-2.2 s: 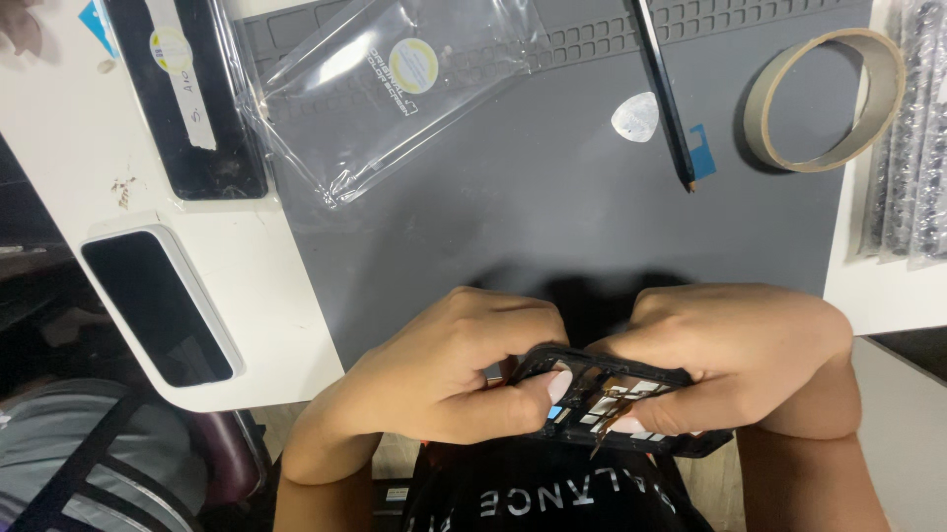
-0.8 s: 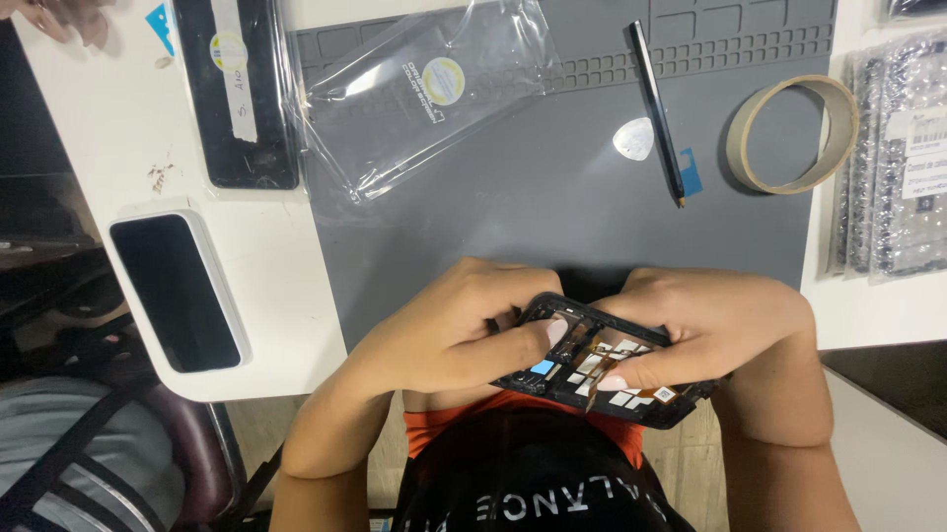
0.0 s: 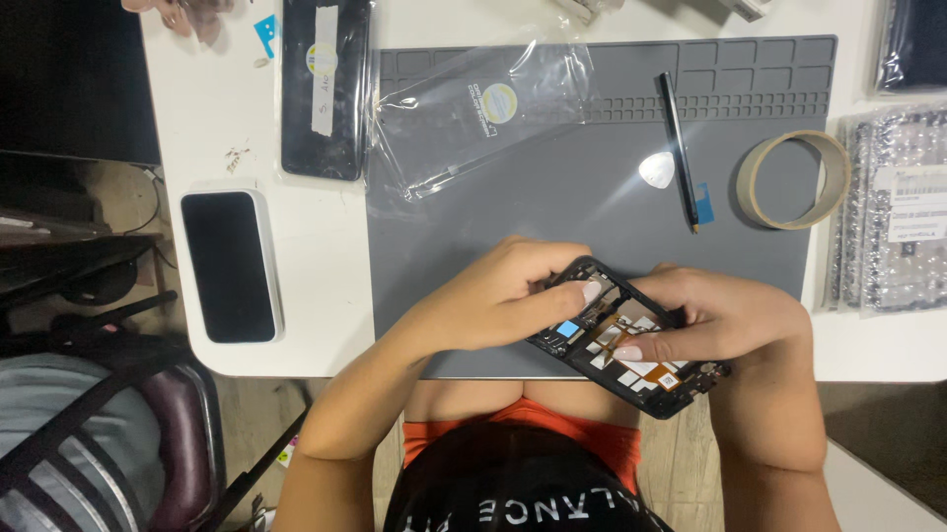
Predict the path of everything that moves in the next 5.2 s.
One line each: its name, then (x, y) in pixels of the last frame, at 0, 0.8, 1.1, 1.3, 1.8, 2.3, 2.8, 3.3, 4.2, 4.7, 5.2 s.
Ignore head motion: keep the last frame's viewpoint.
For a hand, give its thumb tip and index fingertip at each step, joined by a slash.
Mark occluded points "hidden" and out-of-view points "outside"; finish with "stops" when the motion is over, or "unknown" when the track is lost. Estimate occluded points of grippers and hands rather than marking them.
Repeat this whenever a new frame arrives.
cracked phone screen assembly with orange flex cable: (621, 337) (631, 340) (635, 339) (634, 337) (635, 332) (614, 309) (603, 296) (594, 220) (580, 217) (574, 214) (558, 258)
left hand: (593, 288)/(564, 307) (595, 298)/(574, 314) (598, 299)/(578, 314) (598, 298)/(578, 313) (599, 290)/(578, 309) (552, 253)/(549, 281) (528, 240)/(534, 260) (514, 195)/(522, 215) (581, 215)/(490, 122) (555, 199)/(495, 112) (576, 237)/(553, 122)
right hand: (627, 354)/(633, 347) (633, 358)/(633, 351) (638, 359)/(633, 352) (638, 358)/(637, 352) (643, 347)/(631, 347) (696, 276)/(611, 295) (705, 268)/(626, 268) (638, 235)/(651, 201) (658, 232)/(648, 205) (707, 201)/(644, 193) (573, 306)/(562, 267)

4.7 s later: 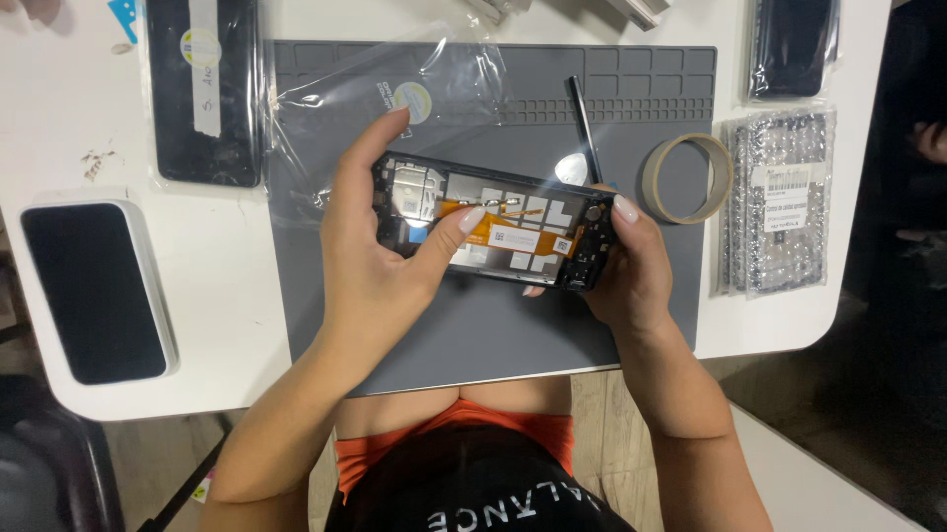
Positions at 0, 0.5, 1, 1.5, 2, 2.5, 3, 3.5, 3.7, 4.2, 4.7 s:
cracked phone screen assembly with orange flex cable: (493, 222) (480, 267) (515, 234) (513, 275) (485, 256) (495, 240) (579, 263) (503, 264) (497, 259) (502, 256) (449, 223)
left hand: (470, 209)/(402, 118) (495, 246)/(463, 130) (456, 194)/(525, 179) (488, 240)/(502, 205) (433, 174)/(447, 244) (433, 163)/(449, 233) (509, 219)/(488, 151) (468, 203)/(456, 225) (456, 196)/(444, 218) (493, 218)/(471, 188) (437, 175)/(407, 166)
right hand: (616, 205)/(559, 197) (498, 313)/(486, 274) (498, 268)/(512, 242) (534, 278)/(489, 298) (515, 249)/(498, 232) (520, 231)/(507, 208) (571, 241)/(489, 251) (579, 214)/(456, 267) (563, 229)/(461, 254) (569, 222)/(469, 235) (503, 325)/(473, 227)

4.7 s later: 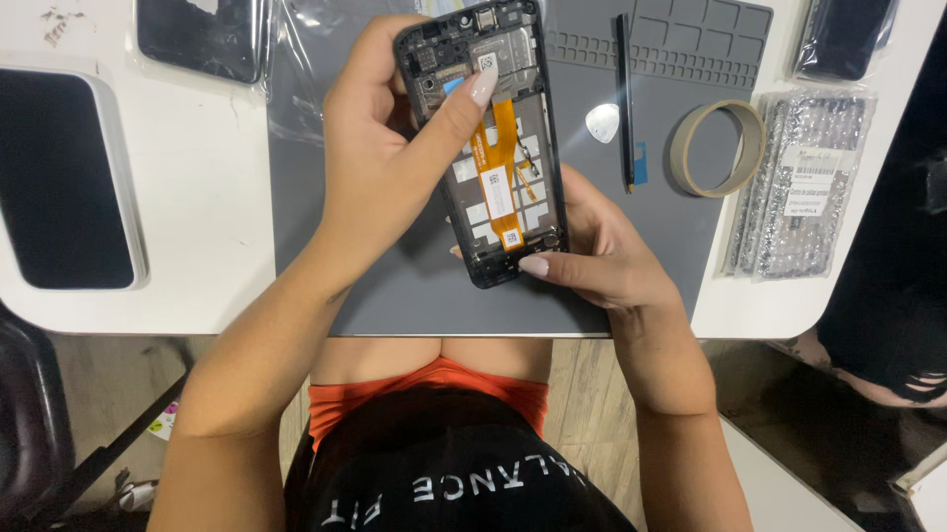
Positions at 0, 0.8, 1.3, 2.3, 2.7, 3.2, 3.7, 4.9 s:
cracked phone screen assembly with orange flex cable: (485, 145) (524, 152) (539, 172) (536, 171) (536, 157) (541, 157) (555, 142) (548, 153)
left hand: (487, 80)/(452, 65) (518, 185)/(544, 63) (549, 275)/(564, 62) (570, 255)/(607, 127) (539, 175)/(554, 139) (542, 162)/(557, 131) (549, 160)/(550, 106) (549, 147)/(567, 105)
right hand: (527, 268)/(502, 160) (554, 264)/(519, 170) (530, 228)/(533, 201) (518, 227)/(529, 187) (549, 182)/(534, 161) (544, 171)/(540, 167) (555, 163)/(549, 159) (591, 146)/(553, 131)

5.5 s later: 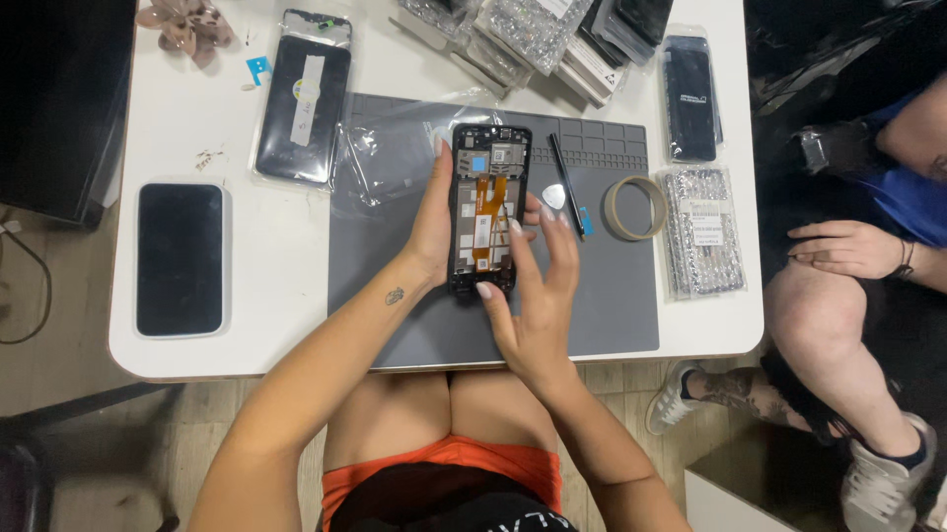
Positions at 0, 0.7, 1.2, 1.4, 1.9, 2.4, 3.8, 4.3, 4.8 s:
cracked phone screen assembly with orange flex cable: (487, 210) (479, 207) (483, 204) (509, 230) (547, 230) (593, 175) (667, 187) (649, 188) (632, 171)
clear plastic sleeve with round sticker: (402, 152) (402, 152) (402, 152) (402, 152) (402, 152) (430, 136) (458, 170) (458, 175) (470, 171)
left hand: (443, 144)/(533, 184) (435, 141)/(520, 182) (482, 175)/(502, 152) (512, 192)/(511, 178) (530, 250)/(528, 238) (468, 158)/(445, 106) (486, 208)/(497, 123) (484, 206)/(494, 119) (490, 220)/(498, 128)
right hand: (484, 279)/(513, 225) (436, 300)/(473, 236) (456, 287)/(477, 232) (486, 259)/(499, 249) (551, 233)/(564, 211) (624, 158)/(632, 154) (701, 191)/(729, 178) (690, 190)/(718, 176) (679, 168)/(700, 160)

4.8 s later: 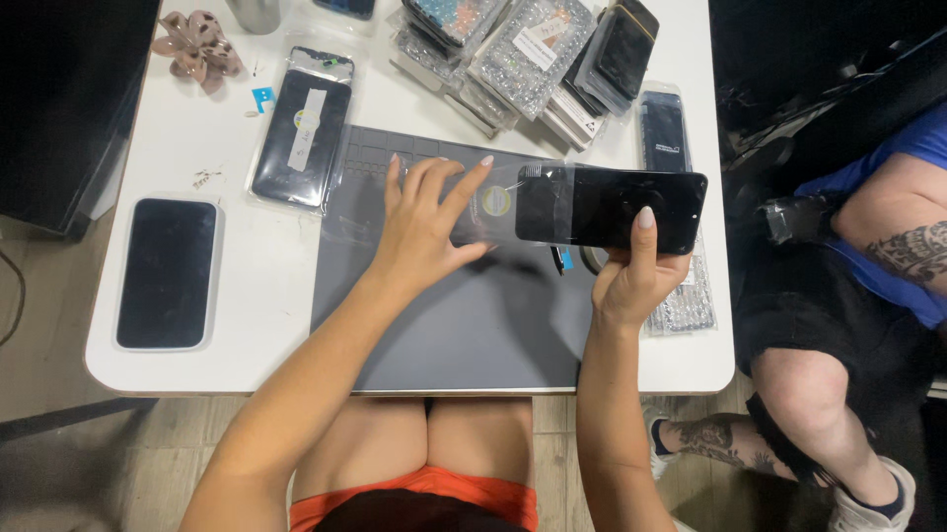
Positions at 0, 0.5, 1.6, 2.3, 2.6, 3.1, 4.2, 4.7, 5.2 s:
cracked phone screen assembly with orange flex cable: (610, 208) (542, 186) (509, 229) (464, 283) (454, 279) (456, 277) (505, 216) (705, 148) (673, 139)
clear plastic sleeve with round sticker: (462, 202) (464, 206) (489, 255) (463, 280) (457, 274) (455, 275) (506, 208) (707, 141) (673, 134)
left hand: (478, 248)/(489, 163) (502, 246)/(471, 151) (476, 277)/(521, 277) (470, 277)/(523, 261) (455, 258)/(502, 247) (428, 216)/(519, 241) (504, 229)/(477, 237) (505, 253)/(495, 253) (501, 249)/(494, 250)
right hand: (652, 209)/(671, 202) (561, 186)/(584, 166) (600, 189)/(576, 147) (507, 243)/(499, 242) (474, 258)/(482, 231) (500, 228)/(501, 224) (519, 231)/(513, 219) (724, 154)/(704, 169) (680, 135)/(703, 146)

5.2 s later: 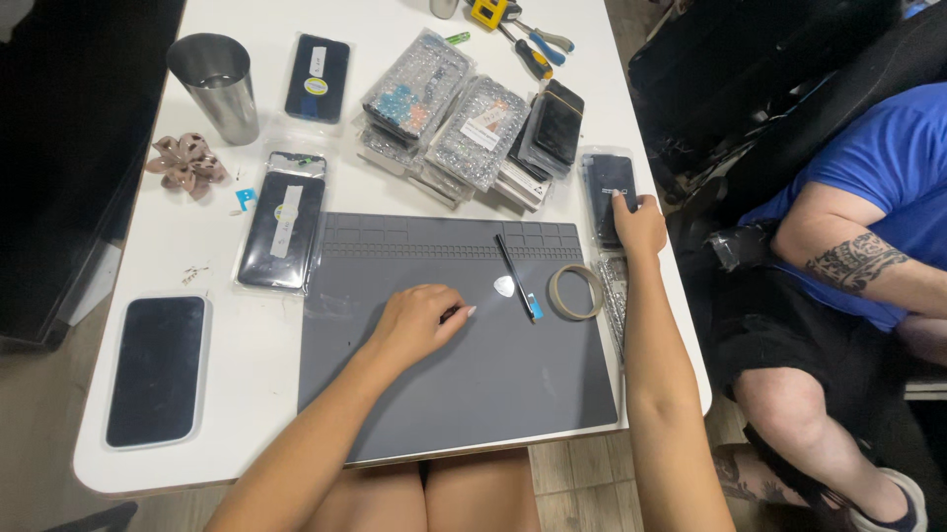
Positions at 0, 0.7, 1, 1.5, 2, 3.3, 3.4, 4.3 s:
bare black phone screen: (558, 121) (558, 121) (558, 121) (558, 121) (579, 121) (575, 154) (574, 156) (511, 245)
rubber-banded bundle of bagged screens: (549, 136) (549, 136) (549, 136) (549, 136) (549, 136) (563, 167) (563, 168) (549, 164)
left hand: (466, 312)/(460, 313) (467, 297)/(464, 300) (473, 270)/(472, 271) (572, 187)/(556, 157) (600, 153)/(564, 110) (573, 180)/(562, 144) (572, 184)/(560, 142) (488, 280)/(498, 222)
right hand: (617, 192)/(640, 198) (515, 244)/(511, 249) (517, 254)/(510, 257) (533, 251)/(526, 240) (518, 272)/(523, 277) (540, 239)/(558, 208) (535, 240)/(552, 212) (574, 238)/(542, 225)

